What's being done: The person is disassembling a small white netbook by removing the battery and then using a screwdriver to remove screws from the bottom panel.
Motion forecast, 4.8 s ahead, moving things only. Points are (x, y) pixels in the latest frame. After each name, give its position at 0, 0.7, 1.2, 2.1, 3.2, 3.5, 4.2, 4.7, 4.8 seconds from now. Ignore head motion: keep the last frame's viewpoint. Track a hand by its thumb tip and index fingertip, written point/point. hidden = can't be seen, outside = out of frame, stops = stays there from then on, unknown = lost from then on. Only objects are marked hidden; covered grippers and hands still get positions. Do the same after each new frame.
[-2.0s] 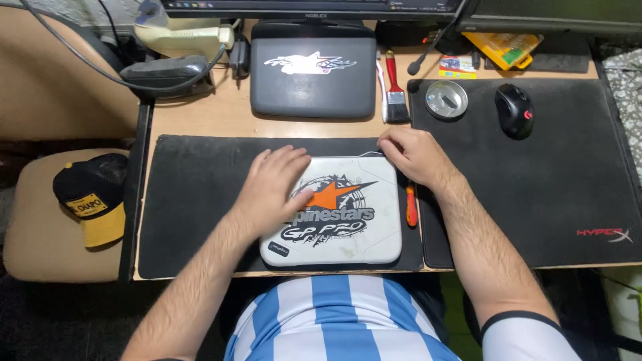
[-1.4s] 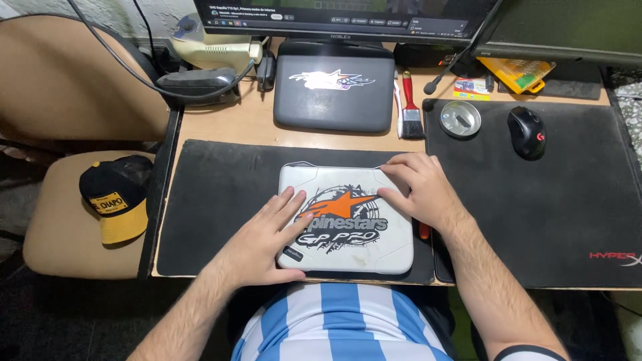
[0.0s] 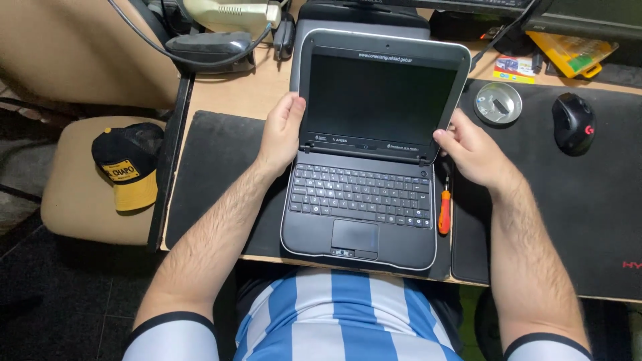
small white netbook: (363, 186) (368, 186) (362, 188) (364, 193) (365, 202) (369, 217) (362, 219) (367, 217) (368, 216)
left hand: (298, 95)/(314, 101) (303, 110)/(307, 87) (309, 130)/(309, 104) (317, 144)/(315, 100) (273, 115)/(299, 112) (288, 246)/(302, 218) (306, 272)/(303, 251) (337, 237)/(334, 189) (339, 239)/(331, 185)
right hand: (438, 131)/(435, 126) (444, 131)/(439, 114) (433, 153)/(432, 130) (423, 160)/(430, 125) (484, 134)/(475, 115) (457, 250)/(447, 240) (428, 290)/(424, 251) (478, 248)/(449, 210) (498, 236)/(443, 208)

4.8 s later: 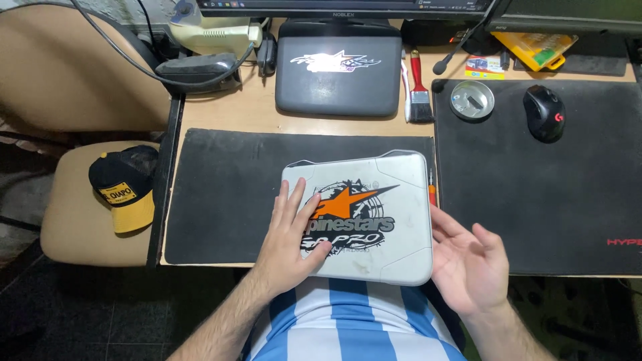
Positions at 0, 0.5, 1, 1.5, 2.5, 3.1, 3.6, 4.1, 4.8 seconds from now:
small white netbook: (355, 218) (327, 208) (326, 211) (347, 213) stops
long white netbook battery: hidden (343, 155) (326, 166) (346, 170) stops
left hand: (330, 242)/(319, 191) (276, 199)/(320, 182) (266, 204)/(260, 171) (291, 209)/(288, 174) (319, 234)/(293, 188) (360, 231)/(352, 193) (364, 230)/(353, 194) (367, 230)/(356, 193) (332, 193)/(336, 170)
right hand: (474, 224)/(424, 204) (360, 255)/(338, 227) (366, 220)/(360, 196) (394, 217)/(391, 193) (374, 261)/(384, 204) (396, 219)/(400, 219) (393, 212)/(396, 193) (389, 217)/(396, 193) (397, 193)/(399, 167)

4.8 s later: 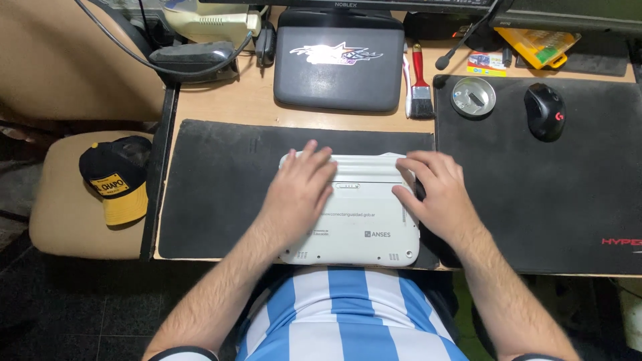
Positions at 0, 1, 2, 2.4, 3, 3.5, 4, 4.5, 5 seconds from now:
long white netbook battery: (349, 166) (354, 161) (346, 145) (348, 151) (288, 123) (223, 111) (223, 109) (224, 103) (222, 97)
left hand: (332, 188)/(336, 164) (325, 158)/(322, 154) (308, 151)/(298, 129) (341, 170)/(347, 139) (310, 132)/(316, 116) (242, 126)/(246, 101) (245, 133)/(242, 113) (269, 139)/(250, 109) (271, 133)/(249, 102)
right hand: (397, 188)/(400, 163) (386, 166)/(387, 155) (385, 150)/(383, 136) (382, 151)/(380, 143) (389, 143)/(378, 128) (393, 141)/(384, 132) (392, 145)/(383, 138) stops

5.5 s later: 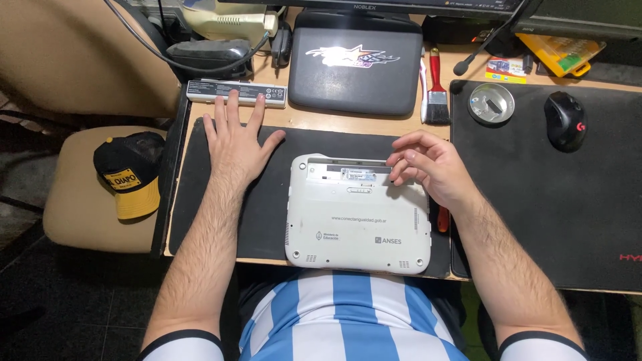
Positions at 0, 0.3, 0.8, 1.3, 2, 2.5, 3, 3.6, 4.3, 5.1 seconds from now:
orange-handled screwdriver: (443, 218) (443, 218) (443, 218) (444, 210) (454, 149) (504, 121) (488, 152) (437, 139) (407, 162) (411, 158)
small round metal tin: (491, 103) (491, 103) (491, 103) (491, 103) (491, 103) (491, 104) (467, 141) stops
left hand: (283, 131)/(262, 98) (285, 130)/(262, 103) (312, 166)/(323, 144) (320, 152)/(324, 144) (339, 167)/(339, 153) (333, 166)/(343, 154) (328, 166)/(340, 154) (324, 164)/(340, 154) (320, 154)/(335, 154) (318, 155)/(335, 155)
right hand: (404, 153)/(395, 144) (410, 150)/(403, 139) (450, 141)/(444, 129) (431, 201)/(447, 190) (438, 144)/(433, 134) (484, 122)/(490, 104) (463, 167)/(462, 141) (417, 154)/(417, 121) (394, 159)/(393, 154) (397, 154)/(397, 146)

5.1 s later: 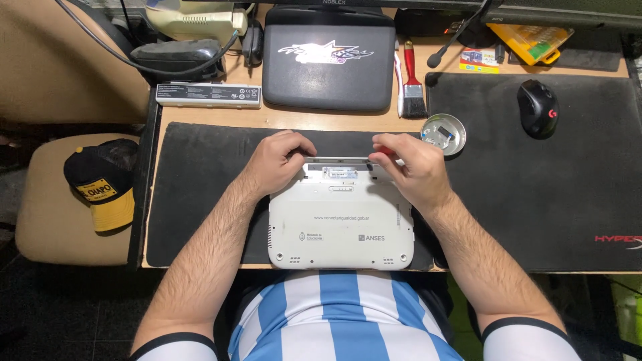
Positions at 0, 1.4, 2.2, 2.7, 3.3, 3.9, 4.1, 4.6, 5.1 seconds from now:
orange-handled screwdriver: (384, 153) (383, 152) (383, 151) (382, 149) (388, 146) (464, 113) (480, 105) (481, 97) (448, 114)
right hand: (375, 149)/(374, 141) (388, 147)/(377, 148) (388, 144)/(382, 142) (389, 144)/(370, 141) (396, 139)/(381, 135) (487, 94)/(472, 97) (457, 112)/(458, 104) (467, 100)/(470, 104) (429, 126)/(432, 120)

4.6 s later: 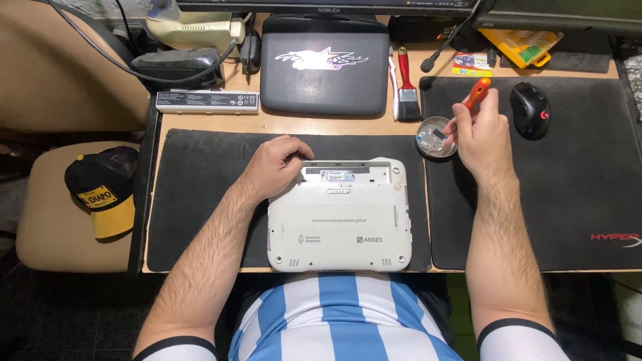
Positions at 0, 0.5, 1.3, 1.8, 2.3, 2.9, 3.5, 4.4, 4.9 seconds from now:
orange-handled screwdriver: (472, 99) (441, 117) (403, 153) (405, 157) (403, 157) (402, 156) (404, 154) (401, 157) (400, 150)
right hand: (458, 102)/(463, 107) (422, 128)/(426, 123) (389, 165)/(398, 150) (386, 169)/(393, 166) (408, 151)/(400, 138) (410, 151)/(398, 149) (407, 156)/(403, 140) (398, 159)/(399, 146) (396, 151)/(384, 140)

